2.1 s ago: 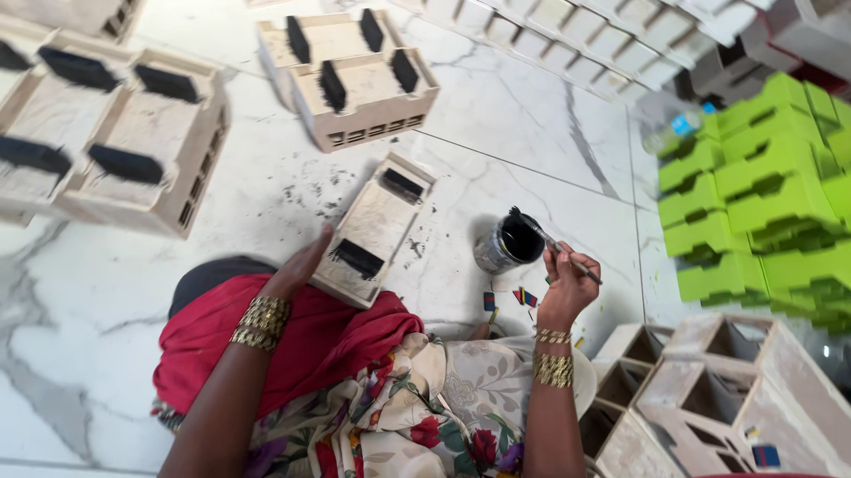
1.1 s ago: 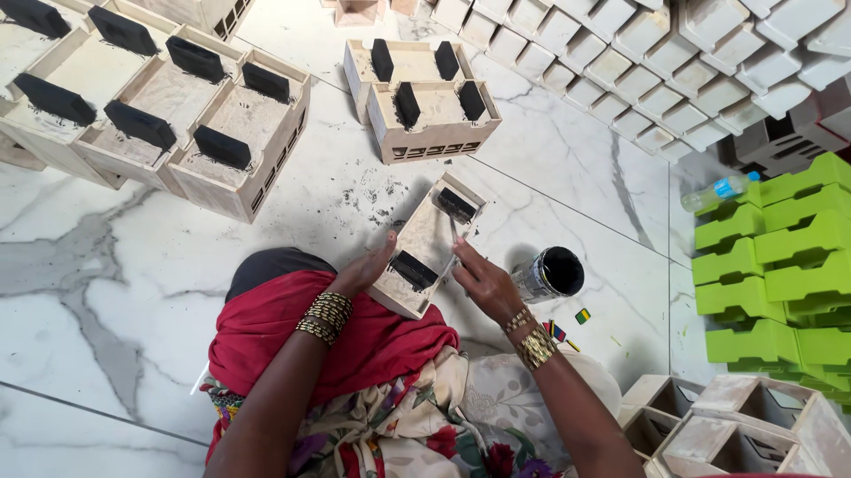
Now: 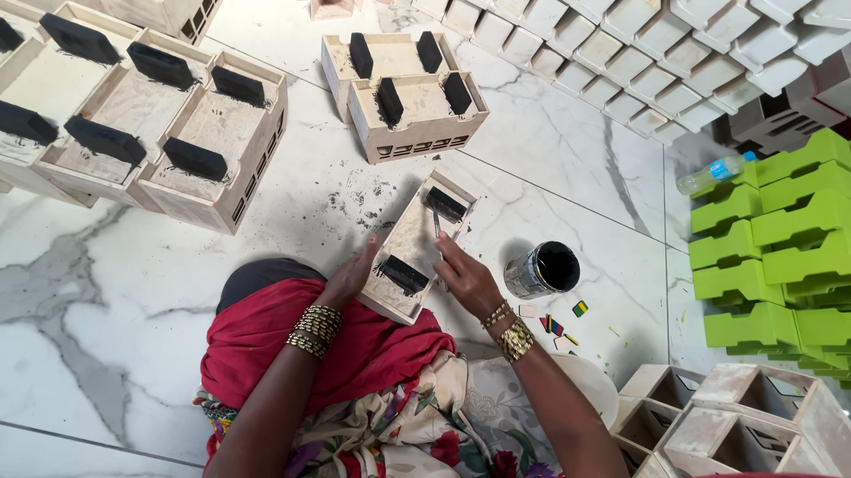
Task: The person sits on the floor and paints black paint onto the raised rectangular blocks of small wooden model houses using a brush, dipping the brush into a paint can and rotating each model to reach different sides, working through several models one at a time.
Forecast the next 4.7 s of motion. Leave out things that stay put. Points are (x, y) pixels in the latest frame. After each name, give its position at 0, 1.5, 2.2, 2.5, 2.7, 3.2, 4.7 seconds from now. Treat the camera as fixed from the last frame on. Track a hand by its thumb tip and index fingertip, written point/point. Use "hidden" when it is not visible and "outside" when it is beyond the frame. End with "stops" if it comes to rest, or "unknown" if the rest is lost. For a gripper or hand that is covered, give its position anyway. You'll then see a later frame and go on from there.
wooden model with two black blocks: (418, 247) (413, 246) (413, 249) (418, 248) (419, 249) (419, 249) (378, 233)
paintbrush: (439, 236) (454, 247) (488, 258) (453, 238) (439, 235) (436, 233) (564, 269)
left hand: (374, 235)/(373, 248) (367, 235)/(367, 249) (369, 237)/(367, 257) (372, 237)/(375, 255) (374, 240)/(376, 259) (372, 239)/(375, 259) (332, 236)/(329, 250)
right hand: (446, 267)/(442, 261) (459, 280)/(457, 277) (490, 273)/(492, 273) (464, 260)/(457, 261) (451, 259)/(445, 258) (451, 258)/(446, 259) (565, 273)/(564, 269)

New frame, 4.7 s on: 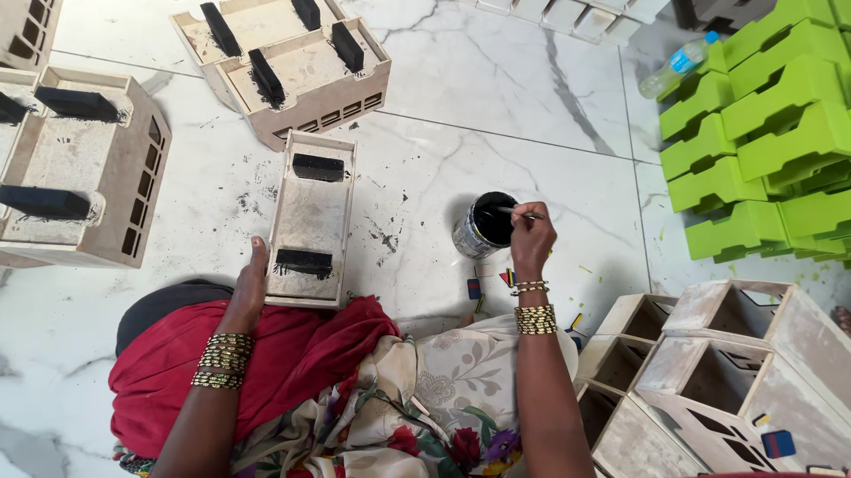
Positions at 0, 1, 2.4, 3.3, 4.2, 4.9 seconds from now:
wooden model with two black blocks: (312, 220) (323, 215) (336, 213) (344, 216) stops
paintbrush: (519, 212) (519, 217) (541, 209) (378, 184) (376, 194) (380, 186)
left hand: (255, 238)/(268, 250) (266, 229)/(282, 246) (284, 222)/(299, 229) (294, 230)/(310, 239) (296, 231)/(315, 248) (294, 229)/(318, 256)
right hand: (521, 216)/(518, 213) (517, 214)/(518, 217) (559, 224)/(564, 228) (382, 192)/(386, 193) (383, 202)/(380, 203) (391, 193)/(386, 194)

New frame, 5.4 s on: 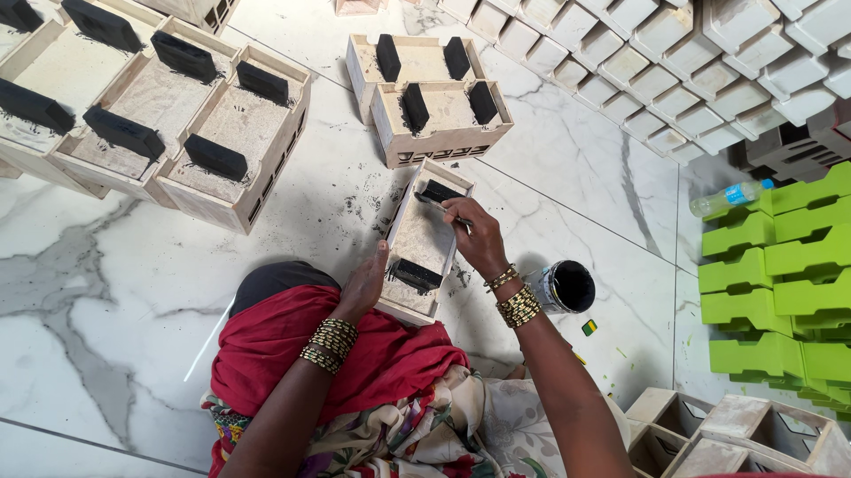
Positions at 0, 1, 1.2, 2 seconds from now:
paintbrush: (444, 210) (488, 226) (501, 229) (502, 205)
left hand: (382, 242)/(380, 254) (381, 232)/(381, 253) (380, 238)/(374, 278) (383, 239)/(382, 258)
right hand: (452, 218)/(451, 217) (495, 236)/(493, 234) (507, 239)/(507, 239) (509, 208)/(516, 208)

